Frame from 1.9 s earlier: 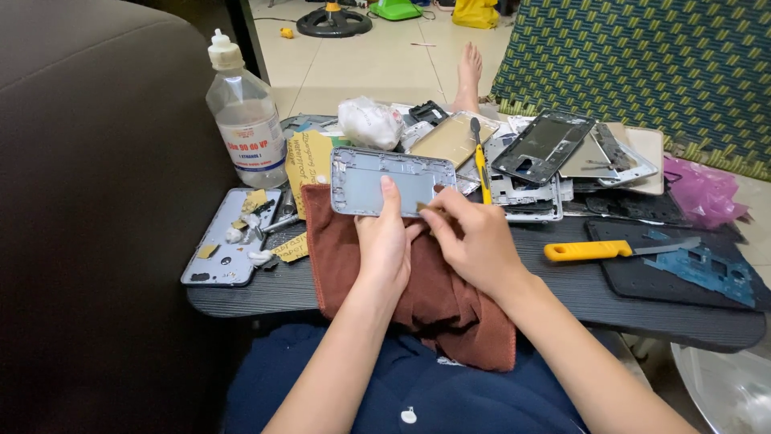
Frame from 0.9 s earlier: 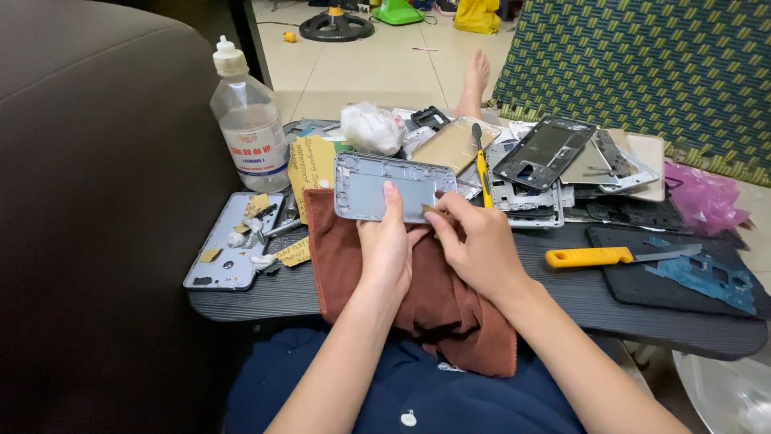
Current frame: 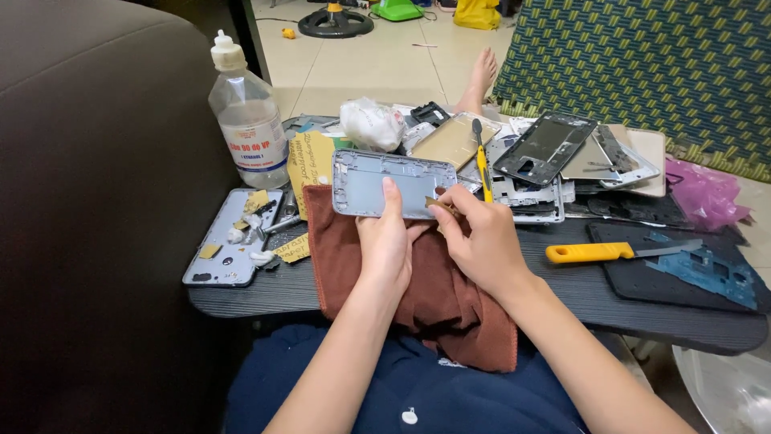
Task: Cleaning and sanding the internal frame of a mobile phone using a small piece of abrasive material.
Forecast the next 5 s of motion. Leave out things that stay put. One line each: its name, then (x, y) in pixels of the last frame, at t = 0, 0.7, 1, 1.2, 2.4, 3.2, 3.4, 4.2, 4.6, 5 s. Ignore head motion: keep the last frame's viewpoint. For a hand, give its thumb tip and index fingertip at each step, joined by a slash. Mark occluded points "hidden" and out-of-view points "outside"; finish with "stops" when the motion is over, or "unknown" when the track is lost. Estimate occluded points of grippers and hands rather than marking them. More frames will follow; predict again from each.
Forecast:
small piece of yellow-brown sandpaper: (432, 203) (430, 205) (440, 200) (438, 200) (439, 201) (437, 200) (445, 194) (444, 192) (443, 193) (430, 203)
right hand: (435, 203)/(434, 214) (431, 207)/(436, 216) (440, 201)/(444, 212) (438, 202)/(441, 213) (438, 204)/(441, 212) (434, 204)/(439, 213) (447, 199)/(451, 206) (446, 196)/(447, 202) (444, 199)/(444, 205) (435, 202)/(431, 212)

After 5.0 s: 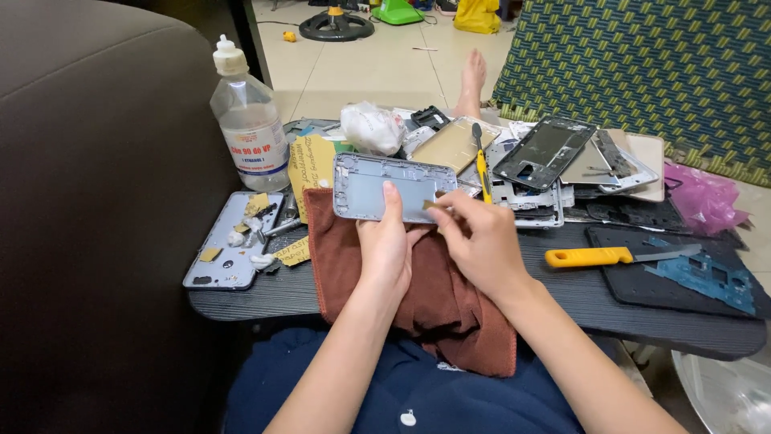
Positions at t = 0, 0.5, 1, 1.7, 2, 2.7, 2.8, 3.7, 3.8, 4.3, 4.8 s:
silver phone back housing: (395, 189) (394, 189) (394, 188) (385, 191) (384, 192) (389, 192) (389, 192) (389, 192) (390, 191) (379, 180) (414, 195)
small piece of yellow-brown sandpaper: (430, 206) (442, 198) (453, 184) (397, 205) (406, 199) (404, 200) (411, 194) (408, 199) (412, 193) (427, 183) (421, 190)
left hand: (391, 175)/(382, 188) (390, 174)/(383, 189) (390, 172)/(383, 185) (355, 177)/(377, 190) (349, 172)/(368, 196) (360, 174)/(371, 190) (361, 177)/(372, 189) (362, 178)/(368, 186) (363, 175)/(369, 186) (415, 173)/(416, 161) (388, 173)/(441, 216)
right hand: (435, 205)/(431, 215) (442, 202)/(443, 206) (453, 186)/(453, 193) (391, 204)/(397, 193) (398, 197)/(410, 193) (396, 199)/(410, 192) (402, 194)/(417, 191) (403, 198)/(415, 194) (404, 194)/(416, 191) (410, 191)/(417, 185) (394, 192)/(406, 184)

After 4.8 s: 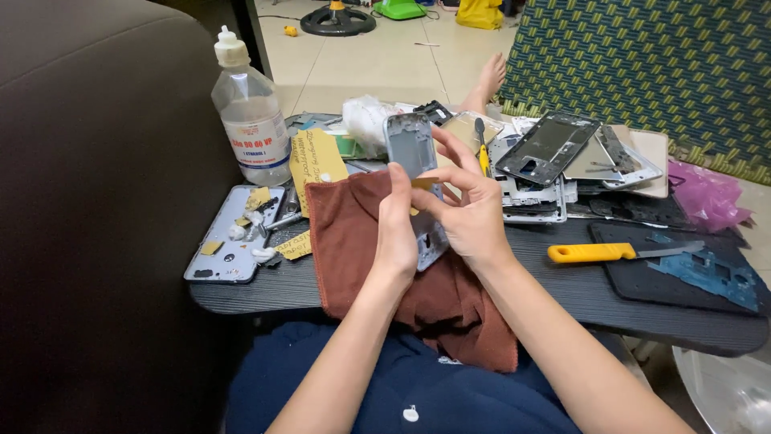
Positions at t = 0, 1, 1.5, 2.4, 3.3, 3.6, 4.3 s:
small piece of yellow-brown sandpaper: (424, 186) (429, 182) (436, 175) (436, 174) (427, 174) (429, 169) (418, 143)
right hand: (397, 188)/(409, 179) (411, 185)/(420, 179) (418, 178)/(423, 174) (419, 177)/(424, 172) (418, 178)/(426, 166) (421, 172)/(428, 160) (404, 150)/(421, 130)

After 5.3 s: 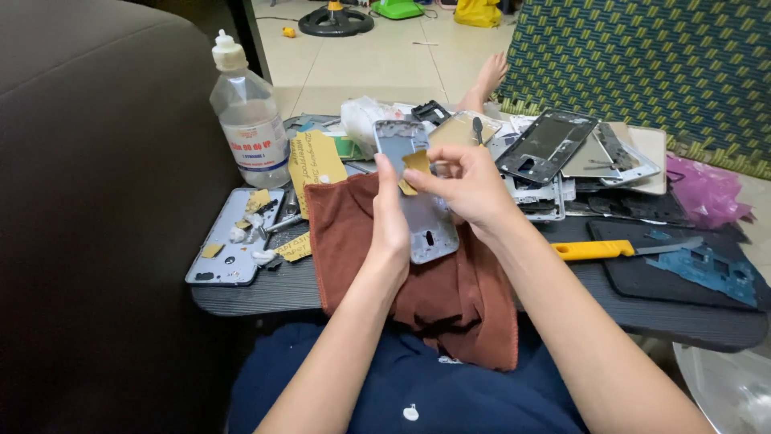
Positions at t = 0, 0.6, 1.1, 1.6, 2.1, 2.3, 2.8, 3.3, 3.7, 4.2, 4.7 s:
silver phone back housing: (416, 192) (418, 198) (423, 199) (421, 196) (418, 197) (423, 197) (419, 198) (437, 198) (455, 204) (443, 206) (443, 207)
small piece of yellow-brown sandpaper: (414, 166) (436, 182) (443, 179) (443, 179) (445, 178) (440, 182) (440, 179) (454, 176) (467, 183) (454, 185) (454, 185)
left hand: (372, 151)/(424, 175) (414, 180)/(407, 187) (415, 183)/(403, 180) (416, 181)/(402, 177) (409, 183)/(403, 180) (410, 183)/(407, 181) (406, 181)/(405, 184) (434, 189)/(426, 197) (458, 213)/(438, 211) (381, 233)/(386, 240) (363, 242)/(360, 262)
right hand: (403, 177)/(414, 169) (427, 187)/(437, 181) (435, 184)/(444, 178) (440, 187)/(444, 182) (443, 183)/(447, 176) (432, 186)/(441, 180) (432, 181)/(440, 177) (449, 176)/(457, 174) (464, 186)/(470, 178) (452, 185)/(457, 179) (450, 187)/(456, 180)

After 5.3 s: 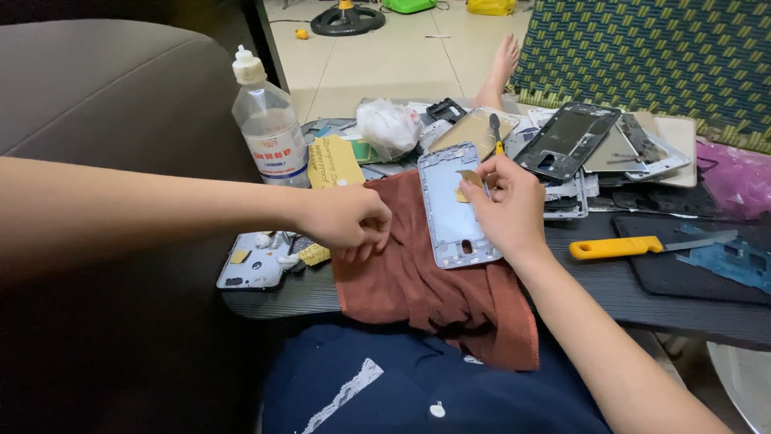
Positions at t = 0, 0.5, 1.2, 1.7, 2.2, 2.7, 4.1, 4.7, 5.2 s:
silver phone back housing: (460, 205) (458, 205) (464, 191) (476, 192) (458, 213) (452, 213) (445, 201) (446, 201) (452, 210)
small piece of yellow-brown sandpaper: (470, 182) (470, 181) (482, 165) (492, 167) (480, 172) (482, 164) (466, 177) (472, 174) (476, 169)
left hand: (378, 238)/(372, 256) (360, 226)/(355, 243) (435, 165)/(410, 206) (468, 158)/(457, 169) (465, 181)/(452, 187) (459, 181)/(449, 183) (440, 169)/(434, 175) (438, 169)/(433, 174) (457, 180)/(449, 187)
right hand: (466, 183)/(471, 176) (464, 183)/(471, 176) (474, 167)/(484, 161) (486, 174)/(495, 168) (470, 177)/(482, 169) (474, 168)/(486, 162) (461, 183)/(467, 177) (466, 177)/(474, 174) (474, 176)/(481, 172)

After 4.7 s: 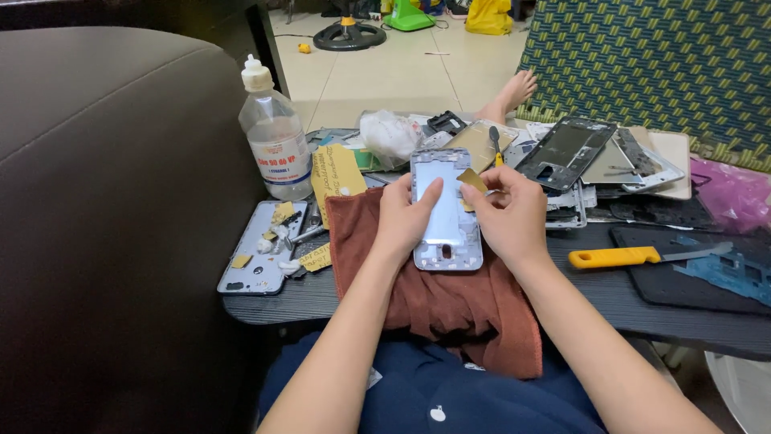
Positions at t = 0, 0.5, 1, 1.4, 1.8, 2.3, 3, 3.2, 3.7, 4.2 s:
small piece of yellow-brown sandpaper: (471, 183) (475, 179) (476, 177) (477, 178) (475, 178) (475, 178) (475, 177) (479, 174) (480, 174) (484, 170)
left hand: (438, 177)/(433, 183) (457, 189)/(449, 195) (452, 185)/(444, 194) (451, 184)/(444, 192) (442, 181)/(436, 187) (441, 181)/(436, 188) (440, 179)/(436, 185) (458, 187)/(450, 191) (442, 183)/(440, 189) (456, 190)/(449, 195)
right hand: (466, 187)/(473, 183) (473, 186)/(480, 182) (473, 185)/(481, 181) (473, 184)/(481, 180) (471, 185)/(479, 180) (472, 185)/(479, 180) (471, 184)/(479, 180) (475, 180)/(481, 178) (476, 180)/(483, 176) (480, 176)/(485, 173)

